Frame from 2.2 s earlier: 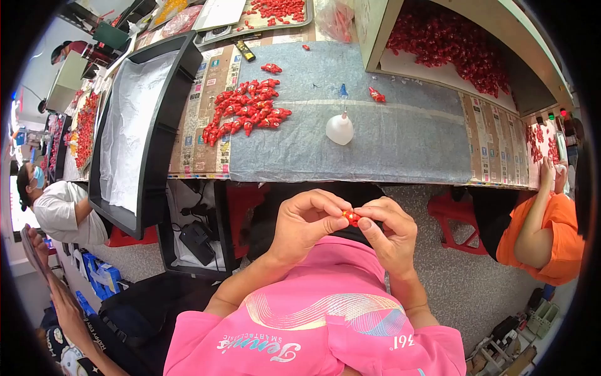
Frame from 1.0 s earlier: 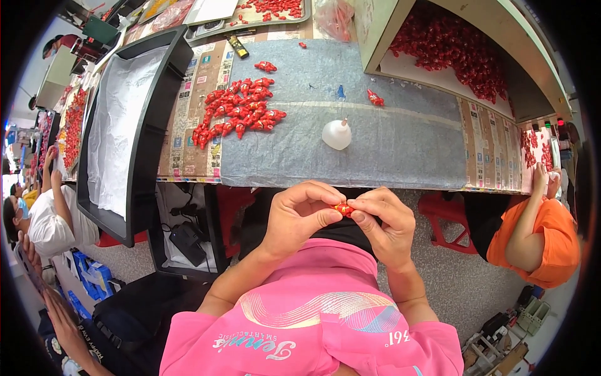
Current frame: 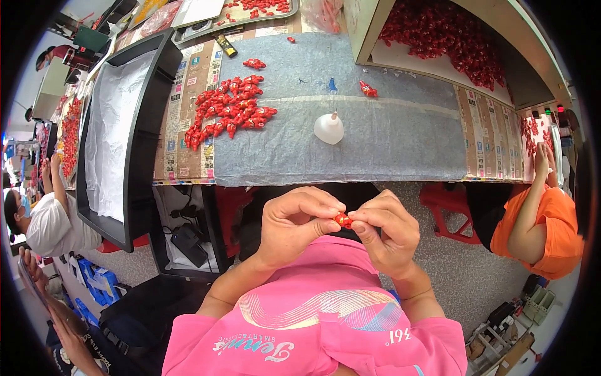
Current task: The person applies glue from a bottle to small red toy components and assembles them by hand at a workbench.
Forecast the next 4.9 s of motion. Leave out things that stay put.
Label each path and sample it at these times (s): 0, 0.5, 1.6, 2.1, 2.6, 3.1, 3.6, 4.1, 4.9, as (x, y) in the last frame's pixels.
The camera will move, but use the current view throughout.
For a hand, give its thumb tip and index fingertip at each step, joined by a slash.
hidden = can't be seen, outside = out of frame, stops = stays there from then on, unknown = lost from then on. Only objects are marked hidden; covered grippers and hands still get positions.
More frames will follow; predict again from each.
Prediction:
red toy figure: (343, 221) (338, 214) (338, 209) (339, 210) (339, 211) (341, 211) (339, 205) (299, 162) (254, 130)
left hand: (337, 229)/(333, 217) (332, 226)/(329, 214) (333, 220)/(331, 205) (334, 219)/(333, 207) (337, 220)/(330, 207) (338, 220)/(332, 207) (331, 209)/(326, 198) (294, 171)/(287, 163) (255, 112)/(251, 104)
right hand: (351, 223)/(356, 213) (352, 220)/(354, 207) (348, 214)/(350, 203) (351, 210)/(352, 205) (350, 211)/(353, 208) (351, 211)/(354, 209) (352, 211)/(350, 198) (354, 194)/(352, 180) (360, 189)/(357, 180)

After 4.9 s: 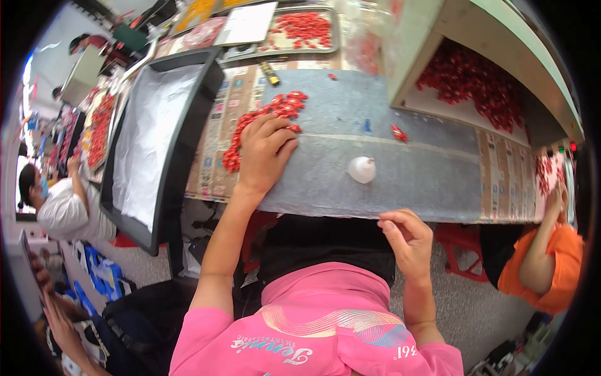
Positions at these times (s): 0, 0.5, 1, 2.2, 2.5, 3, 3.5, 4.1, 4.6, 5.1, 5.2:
red toy figure: (295, 162) (273, 143) stops
red toy figure: (399, 133) (399, 133) (374, 204) (345, 212) (351, 212) (350, 216) stops
white plastic glue bottle: (362, 169) (362, 169) (362, 169) (394, 203) (416, 218) (412, 231) stops
left hand: (294, 143)/(291, 135) (324, 189)/(323, 183) (350, 229)/(349, 214) (340, 219)/(346, 205) (346, 221)/(352, 207) (348, 225)/(350, 212) stops
right hand: (384, 226)/(382, 218) (410, 165)/(412, 152) (380, 215)/(384, 197) (389, 212)/(393, 184) (405, 231)/(420, 201) (394, 246)/(415, 220) stops

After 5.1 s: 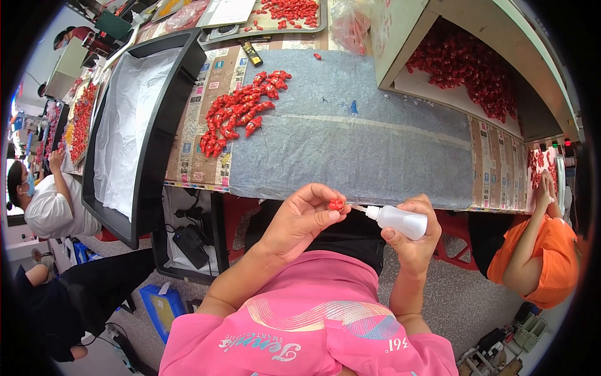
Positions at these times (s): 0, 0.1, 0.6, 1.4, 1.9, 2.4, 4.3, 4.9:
white plastic glue bottle: (400, 222) (400, 222) (401, 222) (400, 227) (401, 226) (401, 226) (358, 149) (358, 149)
right hand: (380, 234)/(400, 208) (380, 234)/(401, 209) (381, 234)/(402, 209) (379, 238)/(399, 214) (382, 238)/(401, 212) (381, 237)/(400, 213) (407, 73)/(406, 69) (382, 184)/(383, 177)

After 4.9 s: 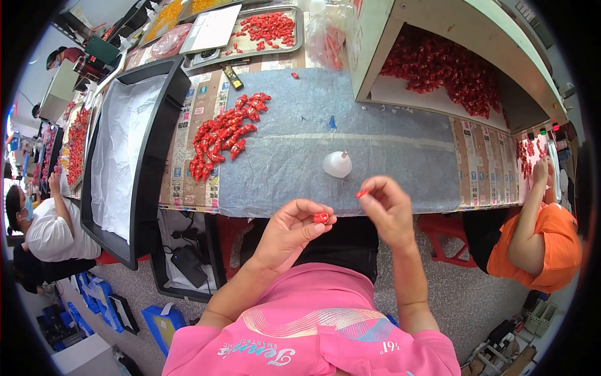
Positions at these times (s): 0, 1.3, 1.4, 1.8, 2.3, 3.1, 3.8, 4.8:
red toy figure: (321, 218) (334, 235) (334, 235) (335, 237) (336, 238) (336, 238) stops
small red toy part: (362, 194) (340, 236) (340, 237) (340, 238) (341, 239) stops
left hand: (322, 227)/(320, 211) (331, 239)/(330, 233) (331, 240)/(330, 234) unknown
right hand: (364, 196)/(365, 189) (341, 243)/(345, 234) stops

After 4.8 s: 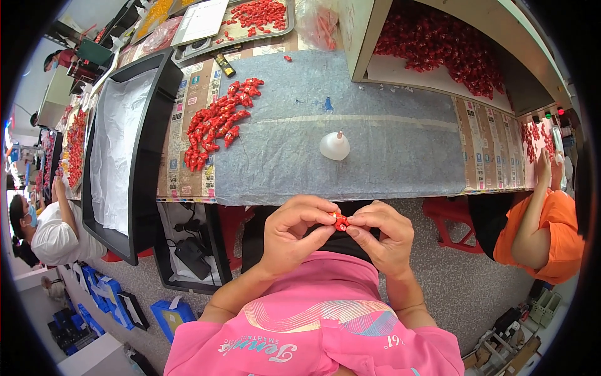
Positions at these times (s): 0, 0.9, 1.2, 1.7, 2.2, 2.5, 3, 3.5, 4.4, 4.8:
red toy figure: (340, 222) (339, 228) (339, 230) (338, 222) (334, 222) (277, 161) (263, 141) stops
left hand: (332, 229)/(331, 221) (332, 235)/(326, 230) (335, 240)/(326, 237) (327, 229)/(323, 215) (324, 227)/(317, 215) (272, 168)/(264, 161) (253, 151)/(250, 145) (281, 183)/(278, 178) (303, 201)/(301, 197) (286, 201)/(284, 198)
right hand: (349, 229)/(353, 219) (350, 232)/(351, 222) (350, 233)/(354, 225) (351, 229)/(351, 218) (345, 228)/(346, 216) (382, 193)/(384, 181) (428, 98)/(427, 83) (413, 68)/(411, 56) (413, 35)/(424, 20) (435, 34)/(438, 27)

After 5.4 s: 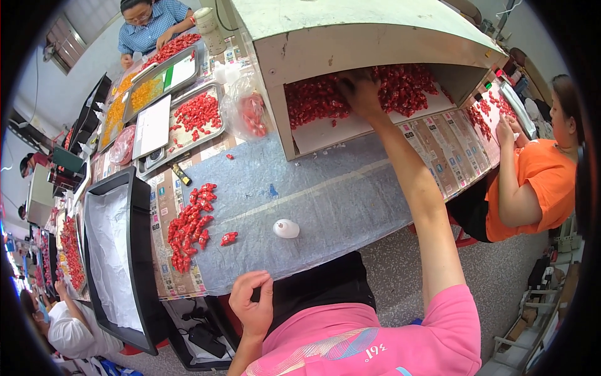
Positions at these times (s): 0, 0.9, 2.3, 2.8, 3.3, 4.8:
white plastic glue bottle: (286, 228) (286, 228) (335, 245) (329, 249) stops
red toy figure: hidden (296, 272) (277, 258) (277, 258) (278, 259) hidden
left hand: (270, 280)/(266, 279) (296, 275)/(300, 262) (275, 265)/(278, 249) unknown
right hand: (339, 87)/(340, 79) (307, 279)/(302, 271) (327, 261)/(340, 228) (320, 262)/(330, 237) stops

